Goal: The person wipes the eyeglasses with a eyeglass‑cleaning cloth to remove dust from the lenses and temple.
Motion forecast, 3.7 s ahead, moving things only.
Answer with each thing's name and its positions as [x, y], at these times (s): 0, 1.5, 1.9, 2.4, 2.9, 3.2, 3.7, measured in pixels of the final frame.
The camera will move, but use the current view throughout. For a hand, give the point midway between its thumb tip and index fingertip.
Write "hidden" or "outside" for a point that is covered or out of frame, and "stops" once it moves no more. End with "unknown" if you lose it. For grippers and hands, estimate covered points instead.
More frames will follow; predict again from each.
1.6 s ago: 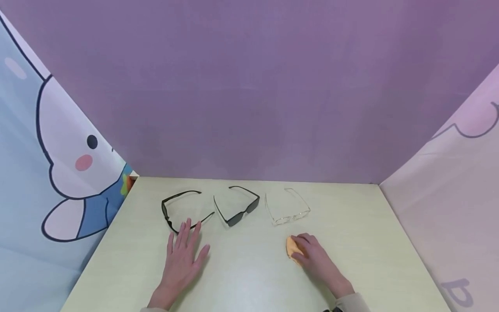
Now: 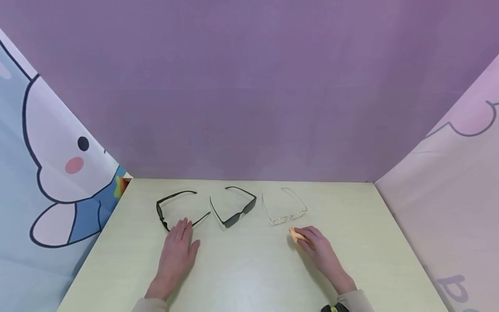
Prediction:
thick black-framed sunglasses: [165, 221] [168, 219] [183, 221] [217, 222] [244, 222] [254, 218] [264, 216]
orange cleaning cloth: [296, 236] [295, 239] [294, 236] [288, 231] [287, 230] [284, 230] [270, 227]
left hand: [192, 232] [176, 228] [182, 227] [202, 231] [222, 235] [228, 232] [236, 226]
right hand: [296, 237] [294, 240] [292, 237] [286, 232] [283, 230] [280, 229] [268, 226]

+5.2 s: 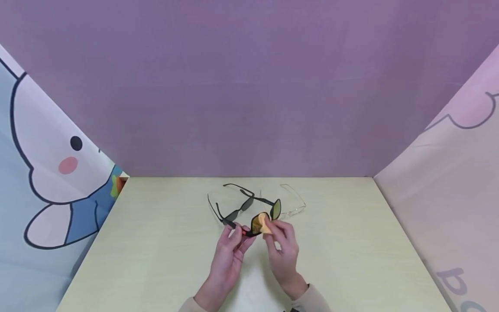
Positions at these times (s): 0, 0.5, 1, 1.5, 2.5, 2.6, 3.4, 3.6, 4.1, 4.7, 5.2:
thick black-framed sunglasses: [268, 216] [270, 216] [271, 218] [268, 219] [269, 219] [269, 220] [271, 223] stops
orange cleaning cloth: [265, 225] [270, 221] [271, 221] [266, 225] [260, 230] [257, 234] [281, 217] [291, 214] [283, 220] [282, 221] [280, 224]
right hand: [265, 225] [270, 222] [271, 223] [267, 226] [262, 230] [259, 234] [282, 217] [287, 214] [280, 219] stops

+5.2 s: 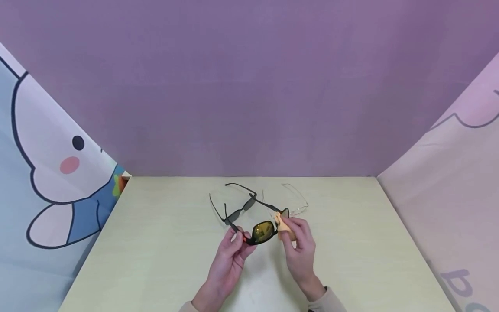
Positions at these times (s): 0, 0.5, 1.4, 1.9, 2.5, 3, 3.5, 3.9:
orange cleaning cloth: [282, 224] [293, 218] [285, 225] [284, 226] [295, 219] [293, 223] [273, 237] [264, 242]
left hand: [241, 232] [242, 233] [242, 233] [242, 233] [241, 235] [244, 236] [257, 251] [262, 258]
right hand: [281, 222] [290, 218] [284, 225] [285, 224] [292, 218] [289, 221] [269, 236] [261, 241]

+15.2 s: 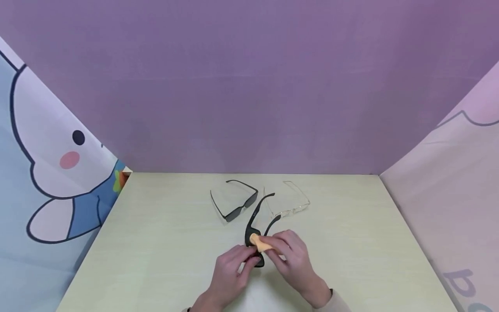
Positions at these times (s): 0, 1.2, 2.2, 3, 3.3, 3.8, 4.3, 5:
orange cleaning cloth: [260, 244] [266, 241] [282, 228] [271, 236] [270, 237] [265, 241] [275, 234] [270, 238]
right hand: [263, 243] [266, 240] [279, 229] [272, 232] [272, 233] [268, 237] [275, 229] [272, 232]

